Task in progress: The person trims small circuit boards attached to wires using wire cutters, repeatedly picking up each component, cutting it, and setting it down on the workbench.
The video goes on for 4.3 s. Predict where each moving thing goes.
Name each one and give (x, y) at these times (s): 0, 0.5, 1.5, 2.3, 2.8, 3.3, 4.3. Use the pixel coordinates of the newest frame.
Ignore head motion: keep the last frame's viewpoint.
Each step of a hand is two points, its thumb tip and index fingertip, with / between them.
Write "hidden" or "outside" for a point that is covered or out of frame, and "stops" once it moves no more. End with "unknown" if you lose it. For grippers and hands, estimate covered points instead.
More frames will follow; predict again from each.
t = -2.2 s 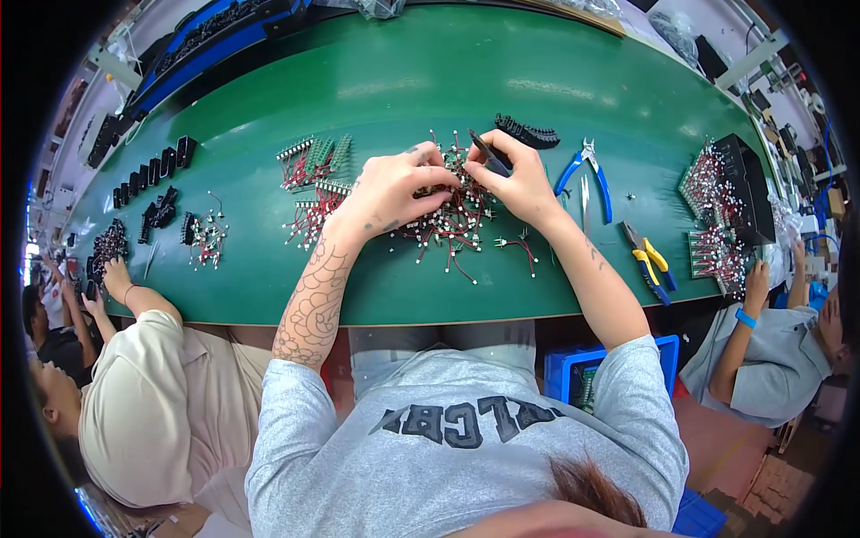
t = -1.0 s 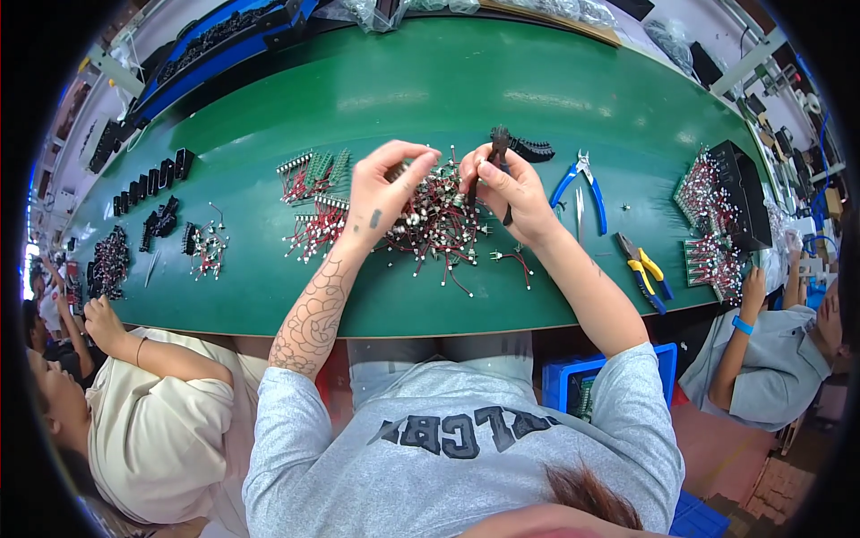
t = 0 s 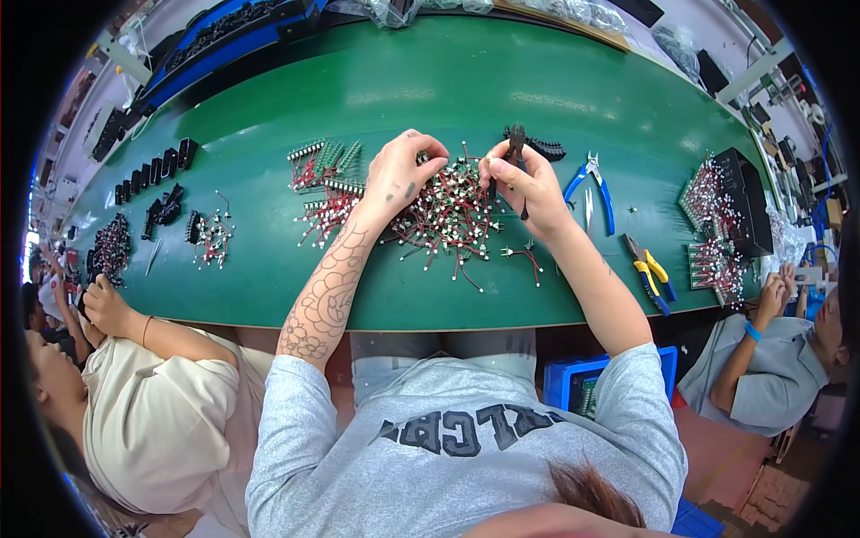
black wire cutters: (513, 157) (510, 163) (505, 172) (502, 170) (499, 167) (496, 163) (507, 160)
green circuit board strip with red wires: (422, 159) (441, 163) (454, 176) stops
left hand: (438, 161)/(438, 153) (448, 161)/(453, 151) (462, 180)/(467, 169) (465, 186)/(469, 173) (461, 184)/(465, 171) (458, 182)/(462, 169) (462, 182)/(466, 161)
right hand: (494, 164)/(489, 159) (484, 171)/(482, 167) (483, 185)/(482, 180) (482, 186)/(482, 187) (479, 186)/(477, 185) (476, 185)/(474, 184) (482, 176)/(480, 174)

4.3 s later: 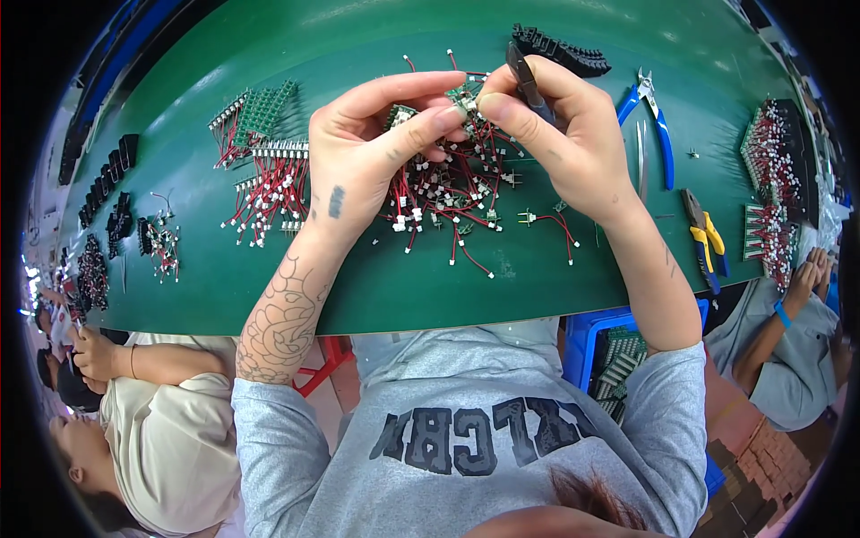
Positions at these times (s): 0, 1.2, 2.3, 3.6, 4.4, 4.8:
black wire cutters: (527, 81) (551, 81) (545, 101) (544, 118) (549, 120) (538, 106)
green circuit board strip with red wires: (430, 113) (429, 115) (431, 120) (435, 133) (442, 142) (428, 114)
left hand: (449, 120)/(454, 84) (444, 120)/(451, 91) (457, 123)/(455, 100) (466, 132)/(465, 114) (463, 133)/(466, 120) (461, 121)/(456, 99)
right hand: (485, 108)/(480, 103) (493, 105)/(489, 100) (497, 118)/(499, 114) (498, 124)/(502, 121) (497, 128)/(505, 128) (498, 112)/(497, 106)

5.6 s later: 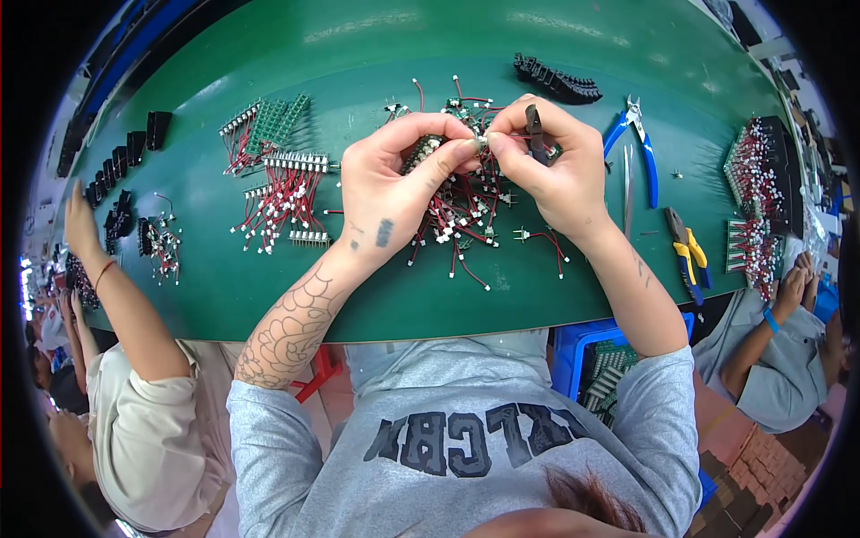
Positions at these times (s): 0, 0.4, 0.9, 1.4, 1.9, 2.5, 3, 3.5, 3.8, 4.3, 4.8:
black wire cutters: (535, 134) (533, 119) (534, 96) (538, 103) (512, 88) (510, 112) (496, 118) (498, 118) (502, 130) (516, 107) (500, 119)
green circuit board strip with red wires: (438, 145) (436, 139) (414, 139) (408, 103) (403, 92) (414, 115) (406, 116) (410, 120) stops
left hand: (467, 151)/(470, 134) (465, 145)/(468, 129) (425, 110)/(439, 86) (408, 83)/(424, 44) (397, 79)/(416, 57) (422, 102)/(434, 90) (430, 113)/(433, 99) (436, 113)/(437, 106) (438, 126)/(445, 120) (427, 106)/(437, 101) (435, 114)/(441, 109)
right hand: (497, 148)/(493, 143) (491, 140)/(489, 137) (497, 119)/(492, 119) (530, 92)/(522, 72) (503, 116)/(517, 64) (516, 129)/(503, 98) (507, 132)/(489, 102) (508, 130)/(493, 101) (522, 155)/(489, 124) (524, 124)/(502, 90) (525, 135)/(494, 104)

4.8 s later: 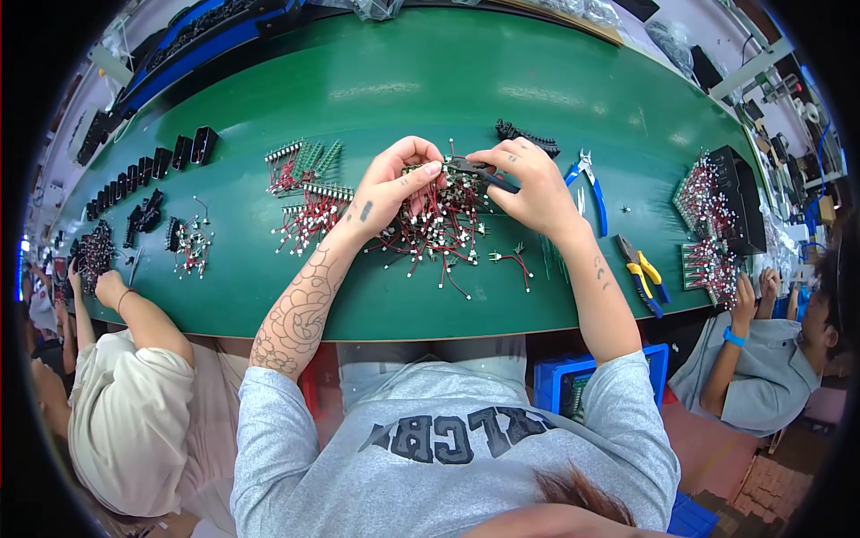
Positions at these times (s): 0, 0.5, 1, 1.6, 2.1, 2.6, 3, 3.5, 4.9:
green circuit board strip with red wires: (422, 169) (424, 170) (429, 170) (433, 170) (425, 159) (434, 165) (440, 167) (439, 156) (445, 165)
left hand: (435, 165)/(440, 162) (438, 165)/(442, 163) (426, 156)/(435, 155) (445, 170)/(447, 168) (434, 158)/(438, 153) (437, 163)/(439, 157) (442, 168)/(446, 162) (430, 154)/(436, 144) (435, 168)/(439, 158)
right hand: (500, 185)/(477, 161) (494, 189)/(474, 167) (510, 176)/(487, 146) (506, 187)/(479, 161) (501, 184)/(479, 156) (498, 181)/(475, 152) (495, 186)/(477, 159) (498, 174)/(478, 144) (495, 182)/(474, 153)

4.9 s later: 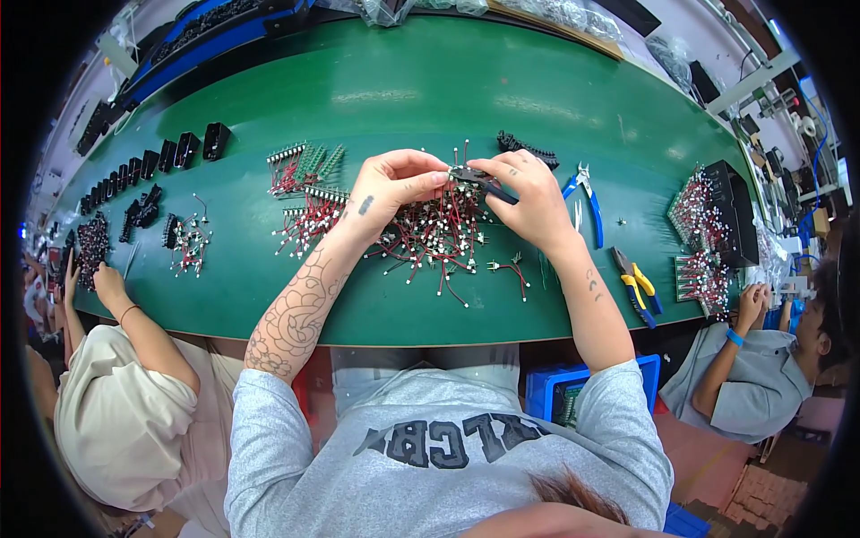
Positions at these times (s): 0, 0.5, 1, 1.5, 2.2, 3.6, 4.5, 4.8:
left hand: (438, 178)/(441, 167) (437, 184)/(446, 175) (436, 167)/(442, 162) (445, 183)/(445, 173) (441, 176)/(446, 171) (447, 173)/(456, 152) (434, 163)/(449, 151) (427, 164)/(436, 151)
right hand: (496, 193)/(476, 163) (490, 206)/(465, 190) (497, 189)/(478, 158) (492, 199)/(476, 175) (487, 200)/(472, 178) (489, 193)/(473, 170) (477, 198)/(462, 176) (488, 197)/(472, 172)

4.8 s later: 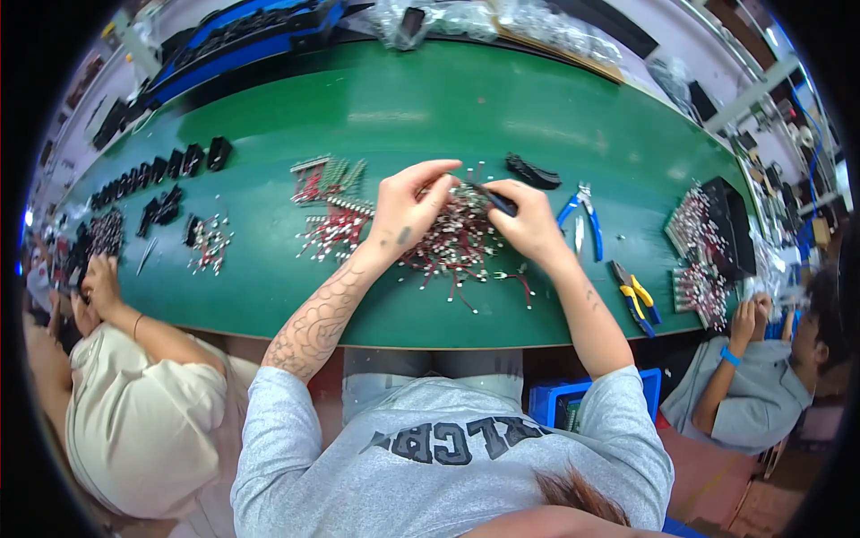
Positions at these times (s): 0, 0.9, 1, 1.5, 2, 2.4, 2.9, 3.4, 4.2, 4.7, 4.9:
black wire cutters: (490, 198) (503, 192) (505, 197) (500, 197) (497, 201) (490, 203) (467, 193) (468, 194) (485, 205) (500, 208) (509, 198)
green circuit board strip with red wires: (352, 176) (321, 127) (307, 123) (449, 188) (455, 191) (452, 190) (435, 186) (446, 193) (453, 199) (457, 201) (449, 192)
left hand: (444, 179)/(452, 169) (317, 135)/(308, 125) (311, 123)/(303, 109) (447, 180)/(460, 185) (453, 185)/(461, 194) (447, 186)/(439, 208) (433, 174)/(428, 196) (442, 182)/(444, 195) (453, 189)/(452, 208) (451, 198)/(453, 211) (444, 186)/(450, 193)
right hand: (498, 213)/(484, 190) (505, 209)/(490, 176) (506, 208)/(493, 175) (505, 210)/(489, 181) (505, 212)/(490, 188) (495, 217)/(481, 200) (477, 217)/(462, 204) (480, 212)/(469, 198) (494, 222)/(475, 218) (505, 224)/(483, 219) (520, 212)/(496, 191)

